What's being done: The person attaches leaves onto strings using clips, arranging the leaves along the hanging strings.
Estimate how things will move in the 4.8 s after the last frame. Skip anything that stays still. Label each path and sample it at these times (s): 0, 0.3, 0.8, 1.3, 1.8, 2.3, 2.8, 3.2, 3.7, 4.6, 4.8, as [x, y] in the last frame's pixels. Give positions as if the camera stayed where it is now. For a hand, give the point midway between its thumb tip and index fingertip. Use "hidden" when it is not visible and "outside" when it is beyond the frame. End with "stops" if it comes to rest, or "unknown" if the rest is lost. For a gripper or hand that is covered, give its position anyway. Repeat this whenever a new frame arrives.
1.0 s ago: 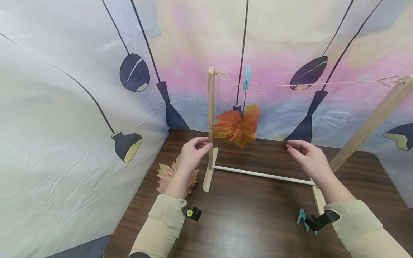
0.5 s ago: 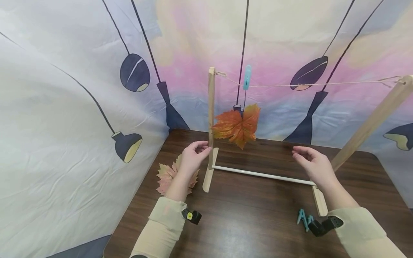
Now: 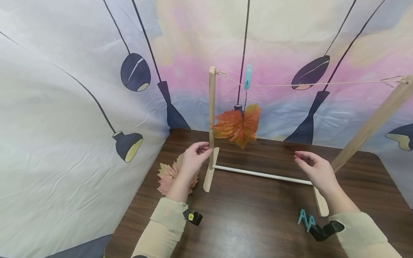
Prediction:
left hand: [206, 147] [204, 152] [204, 159] [200, 163] [194, 168] [190, 172] [186, 177] [184, 178] [180, 183] [173, 192] [172, 194]
right hand: [291, 156] [287, 163] [285, 171] [287, 174] [287, 179] [289, 185] [289, 188] [291, 191] [293, 193] [297, 197] [298, 200]

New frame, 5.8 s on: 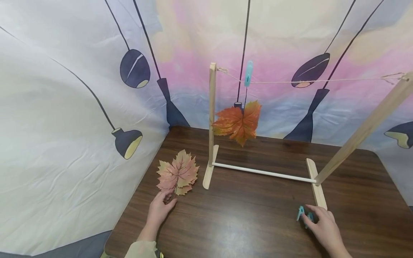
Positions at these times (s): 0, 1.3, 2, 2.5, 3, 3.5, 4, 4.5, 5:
orange maple leaf: [178, 172] [178, 172] [178, 172] [178, 172] [178, 172] [169, 171] [170, 171] [169, 170] [167, 166]
left hand: [169, 197] [176, 199] [177, 197] [179, 199] [179, 199] [178, 196] [179, 193] [178, 187] [172, 180]
right hand: [300, 212] [293, 216] [293, 216] [293, 216] [293, 215] [293, 215] [292, 216] [291, 216] [294, 214]

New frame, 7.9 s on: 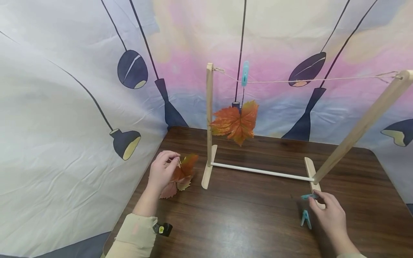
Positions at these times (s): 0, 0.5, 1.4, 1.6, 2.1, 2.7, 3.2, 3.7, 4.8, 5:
orange maple leaf: [185, 167] [194, 170] [206, 173] [208, 173] [212, 174] [220, 178] [227, 180] [231, 181] stops
teal clothespin: [309, 197] [310, 191] [307, 186] [308, 185] [308, 180] [306, 173] [303, 168] [306, 164] [306, 155] [306, 155]
left hand: [172, 158] [181, 157] [198, 157] [200, 157] [205, 156] [214, 160] [223, 161] [227, 161] stops
right hand: [309, 196] [311, 191] [310, 186] [311, 185] [310, 179] [308, 172] [303, 166] [306, 162] [307, 151] [307, 150]

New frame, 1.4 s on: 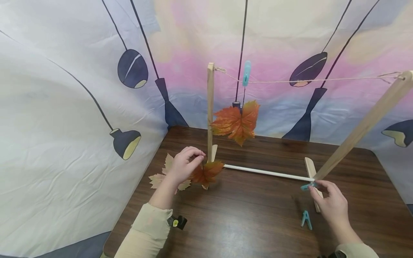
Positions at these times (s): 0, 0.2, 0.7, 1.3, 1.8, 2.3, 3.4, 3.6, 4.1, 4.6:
orange maple leaf: [206, 173] [209, 173] [213, 174] [221, 178] [227, 180] [232, 181] [233, 182] [232, 182] [233, 182] [236, 178]
teal clothespin: [308, 186] [309, 186] [309, 180] [307, 174] [304, 169] [306, 164] [307, 156] [307, 156] [309, 153] [311, 150]
left hand: [198, 157] [200, 157] [205, 156] [215, 160] [223, 161] [228, 161] [231, 162] [231, 162] [231, 161] [235, 157]
right hand: [311, 187] [311, 185] [311, 179] [308, 173] [304, 166] [307, 163] [308, 151] [308, 150] [309, 146] [310, 143]

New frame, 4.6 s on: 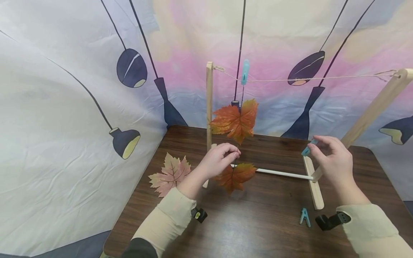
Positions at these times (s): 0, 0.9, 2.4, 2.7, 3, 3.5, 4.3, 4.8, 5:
orange maple leaf: [235, 176] [239, 169] [254, 158] [255, 157] [258, 155] [260, 153] [263, 145] [268, 142] [268, 141]
teal clothespin: [309, 148] [303, 141] [305, 131] [304, 130] [305, 128] [306, 122] [308, 112] [309, 107] [309, 106]
left hand: [234, 155] [238, 146] [257, 133] [259, 132] [261, 130] [264, 127] [268, 117] [274, 113] [276, 111]
right hand: [309, 141] [303, 131] [307, 120] [306, 118] [307, 116] [306, 111] [308, 101] [308, 97] [307, 95]

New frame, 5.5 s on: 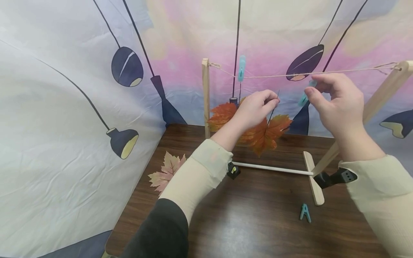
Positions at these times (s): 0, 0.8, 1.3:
teal clothespin: [307, 95] [306, 82] [309, 72]
left hand: [274, 101] [281, 97] [282, 94]
right hand: [306, 81] [307, 66] [311, 55]

